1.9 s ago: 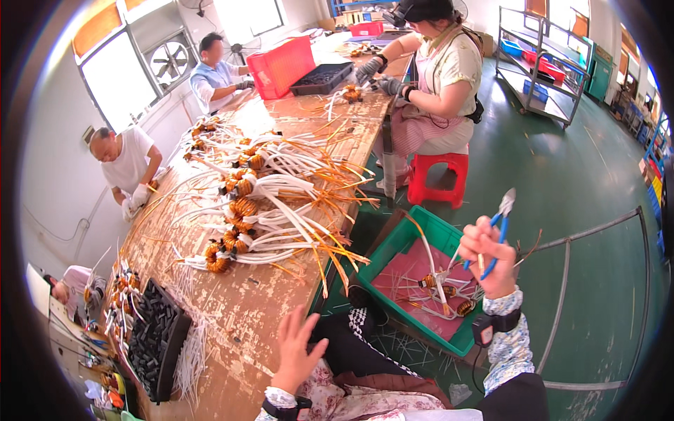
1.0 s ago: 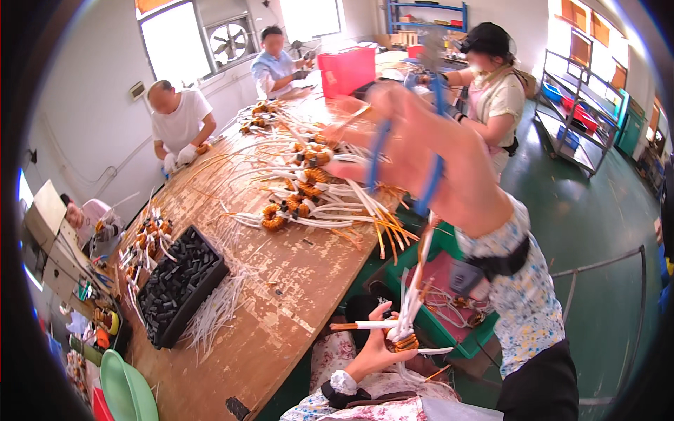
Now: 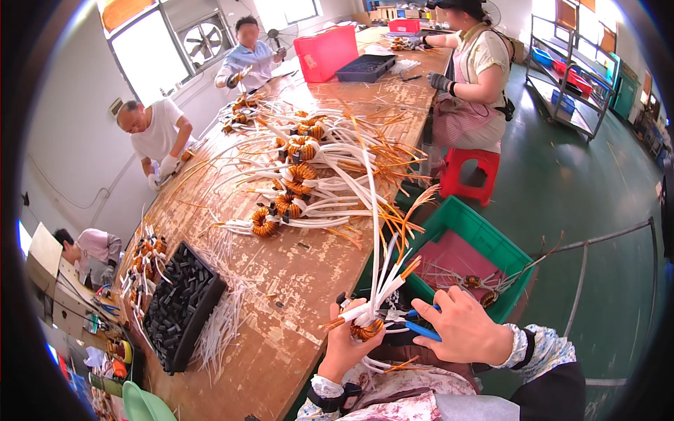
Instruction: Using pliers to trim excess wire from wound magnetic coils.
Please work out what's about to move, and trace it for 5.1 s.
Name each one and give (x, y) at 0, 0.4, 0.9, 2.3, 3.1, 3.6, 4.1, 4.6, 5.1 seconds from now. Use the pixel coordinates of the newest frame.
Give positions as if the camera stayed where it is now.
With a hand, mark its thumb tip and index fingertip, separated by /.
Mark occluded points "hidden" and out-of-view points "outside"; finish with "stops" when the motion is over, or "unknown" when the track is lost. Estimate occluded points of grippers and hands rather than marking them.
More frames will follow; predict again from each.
blue-handled cutting pliers: (411, 322) (418, 324) (423, 323) (443, 292) (440, 331) (395, 345) (389, 342) (397, 340) (442, 218)
copper coil with white leads: (366, 327) (372, 328) (376, 326) (396, 355) (388, 350) (353, 304) (353, 310) (347, 308) (369, 201)
left hand: (385, 330)/(369, 304) (388, 332)/(376, 307) (393, 331)/(381, 303) (409, 377)/(414, 339) (401, 368)/(403, 333) (362, 301)/(335, 276) (367, 312)/(342, 284) (343, 304)/(329, 284) (357, 316)/(345, 282)
right hand: (419, 340)/(420, 302) (428, 344)/(420, 311) (431, 342)/(428, 305) (450, 301)/(420, 308) (449, 328)/(432, 321) (411, 338)/(378, 364) (396, 339)/(375, 359) (377, 347)/(395, 325) (411, 234)/(430, 223)

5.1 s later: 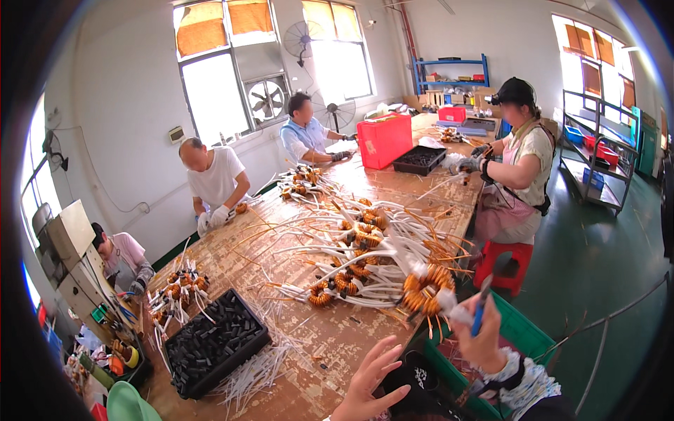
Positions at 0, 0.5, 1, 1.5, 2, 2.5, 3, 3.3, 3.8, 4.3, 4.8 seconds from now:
blue-handled cutting pliers: (480, 305) (402, 196) (426, 223) (504, 393) (497, 387) (469, 392) (490, 396) (504, 387) (567, 335) (527, 374) (496, 410)
copper coil with white leads: (428, 289) (369, 196) (365, 221) stops
copper coil with white leads: (509, 380) (509, 380) (509, 380) (509, 380) (509, 380) (509, 380) (501, 384) (495, 386) (449, 376) (454, 391) (457, 411)
left hand: (403, 379)/(399, 351) (388, 367)/(390, 358) (387, 373)/(389, 363) (376, 370)/(381, 359) (376, 374)/(381, 359) (379, 374)/(380, 363) (396, 372)/(394, 359) (395, 367)/(398, 357) (443, 392)/(462, 381) outside/(451, 369) outside/(469, 376)
right hand: (454, 317)/(471, 309) (402, 209)/(407, 194) (419, 217)/(425, 214) (497, 397)/(502, 399) (494, 394)/(498, 392) (465, 399)/(474, 395) (485, 385)/(489, 382) (503, 373)/(507, 366) (576, 342)/(565, 348) (536, 383)/(531, 382) (497, 389)/(488, 383)

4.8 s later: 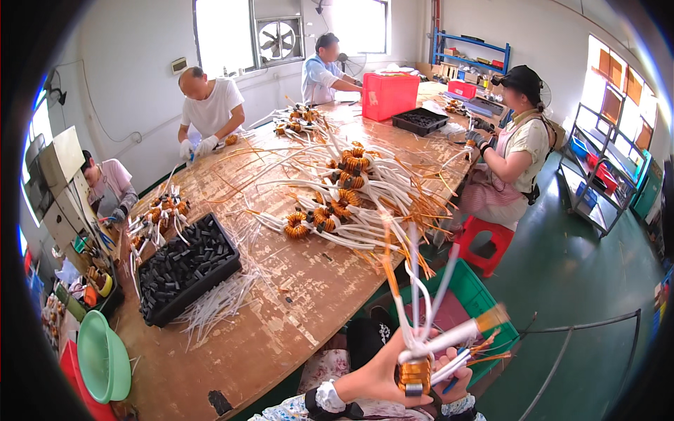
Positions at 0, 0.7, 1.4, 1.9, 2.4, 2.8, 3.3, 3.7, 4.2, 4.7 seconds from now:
blue-handled cutting pliers: (453, 383) (467, 355) (482, 320) (375, 352) (375, 349) (374, 350) (394, 345) (390, 349) (385, 352) (398, 363)
copper coil with white leads: (415, 373) (434, 403) (331, 344) (323, 359) (331, 362) (335, 363) (328, 376) (328, 386) (331, 385) (316, 320)
left hand: (427, 398)/(434, 334) outside/(456, 392) (342, 365)/(335, 322) (344, 374)/(329, 331) (349, 377)/(338, 338) (352, 381)/(343, 342) (342, 394)/(347, 352) (342, 406)/(348, 362) (345, 406)/(353, 362) (316, 327)/(320, 301)
right hand: (457, 361)/(449, 352) (441, 350)/(438, 350) (469, 319)/(479, 307) (370, 362)/(364, 337) (378, 362)/(369, 335) (381, 363)/(369, 338) (396, 349)/(383, 328) (391, 349)/(370, 332) (399, 347)/(377, 335) (399, 375)/(379, 376)

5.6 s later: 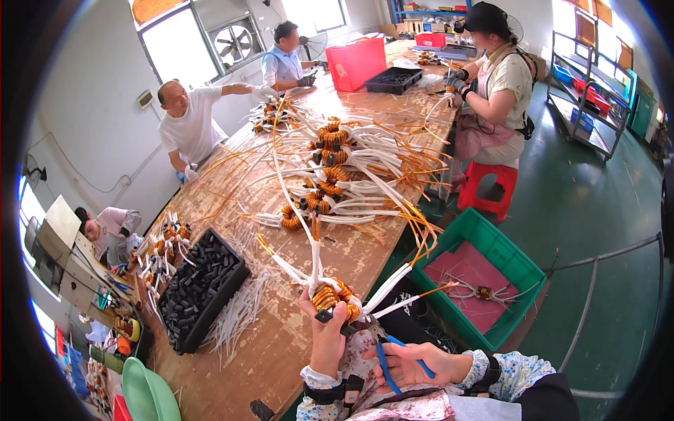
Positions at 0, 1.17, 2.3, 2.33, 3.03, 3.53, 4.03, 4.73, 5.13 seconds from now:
blue-handled cutting pliers: (388, 349) (385, 343) (391, 243) (384, 226) (470, 242) (501, 316) (498, 310) hidden hidden
copper coil with white leads: (335, 301) (339, 308) (286, 271) (280, 255) (291, 192) stops
copper coil with white leads: (483, 293) (483, 293) (483, 293) (483, 293) (483, 293) (483, 293) (483, 293) (469, 306) (467, 291)
left hand: (338, 301)/(317, 282) (357, 313)/(325, 294) (273, 283)/(268, 260) (266, 268)/(266, 246) (363, 308)/(368, 296) (358, 290)/(355, 275) (363, 289)/(358, 275) (383, 279)/(381, 265) (441, 319)/(456, 275)
right hand: (394, 342)/(367, 356) (384, 354)/(377, 359) (375, 266)/(388, 251) (369, 249)/(382, 236) (454, 241)/(463, 236) (501, 323)/(504, 324) (496, 319)/(505, 314) (470, 292)/(472, 289) (500, 323)/(506, 309)

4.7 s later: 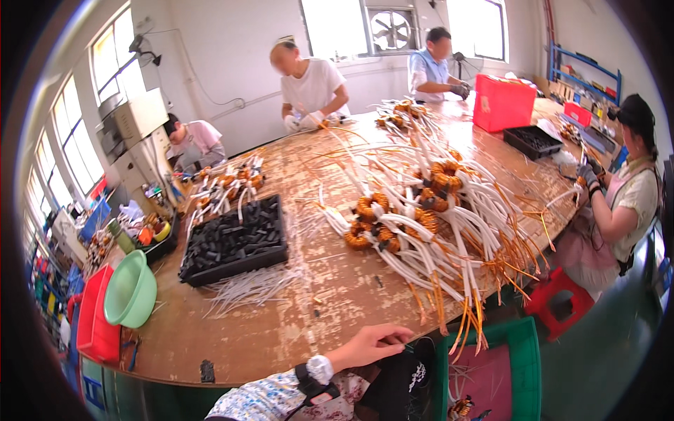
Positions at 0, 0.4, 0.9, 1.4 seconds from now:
copper coil with white leads: (460, 408) (463, 411) outside (346, 340)
left hand: (402, 347)/(411, 333) (420, 414)/(466, 391) outside/(439, 403) (351, 367)/(344, 316)
right hand: (471, 399)/(475, 397) outside outside outside

